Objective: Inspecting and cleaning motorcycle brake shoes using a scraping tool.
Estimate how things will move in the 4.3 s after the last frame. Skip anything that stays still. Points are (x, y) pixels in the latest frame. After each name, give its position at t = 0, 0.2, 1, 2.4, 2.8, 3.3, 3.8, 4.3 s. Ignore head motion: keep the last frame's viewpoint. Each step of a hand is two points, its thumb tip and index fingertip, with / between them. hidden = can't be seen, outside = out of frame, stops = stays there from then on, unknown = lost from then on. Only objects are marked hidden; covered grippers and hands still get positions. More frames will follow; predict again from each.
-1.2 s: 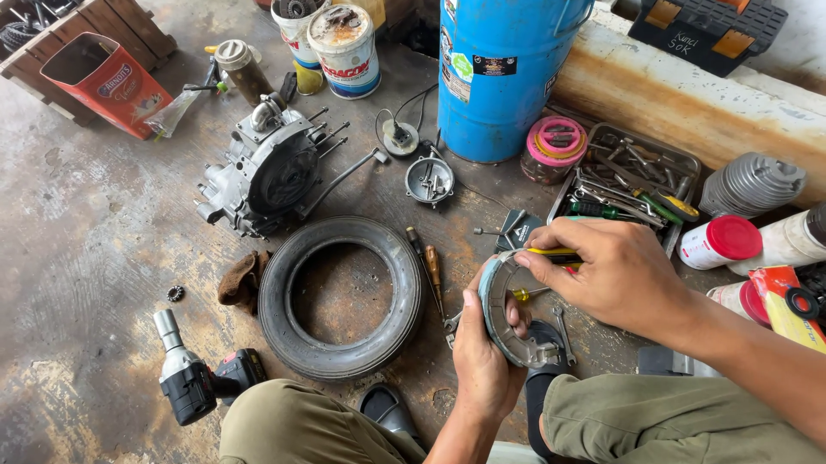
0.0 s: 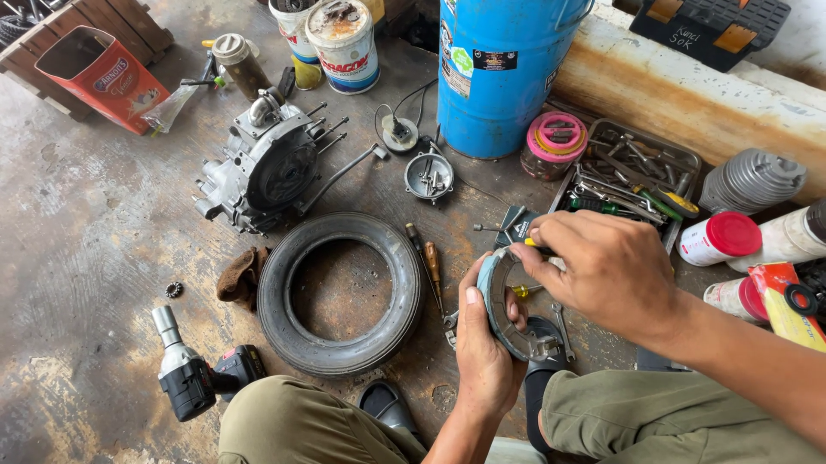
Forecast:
yellow and black utility knife: (539, 246) (537, 248) (533, 251) (531, 248) (526, 250) (524, 252) (603, 210) (567, 229)
right hand: (523, 248)/(544, 245) (521, 252)/(545, 251) (518, 256)/(539, 250) (521, 251)/(541, 251) (514, 251)/(541, 255) (512, 253)/(539, 255) (575, 208)/(581, 205) (547, 245)/(536, 229)

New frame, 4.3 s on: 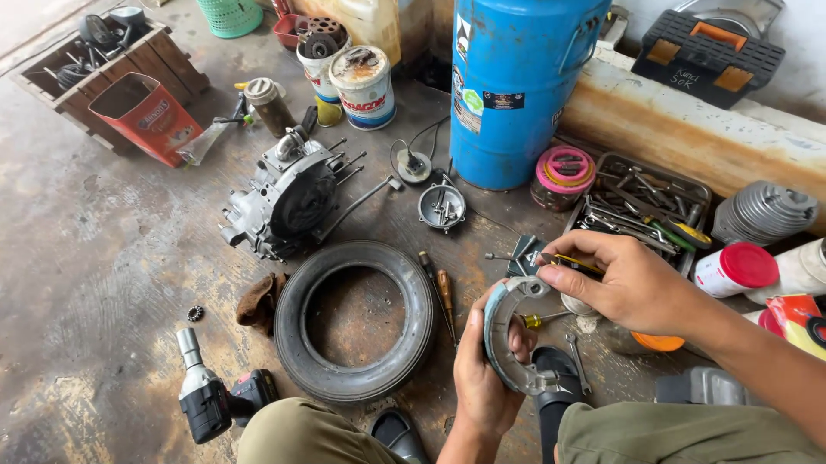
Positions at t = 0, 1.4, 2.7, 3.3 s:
yellow and black utility knife: (573, 264) (555, 292) (548, 296) (548, 282)
left hand: (475, 309)/(511, 282) (510, 332)/(504, 291) (504, 326)/(501, 298) (509, 317)/(498, 287)
right hand: (554, 280)/(543, 264) (539, 314)/(520, 301) (546, 321)/(516, 292) (544, 302)/(520, 277)

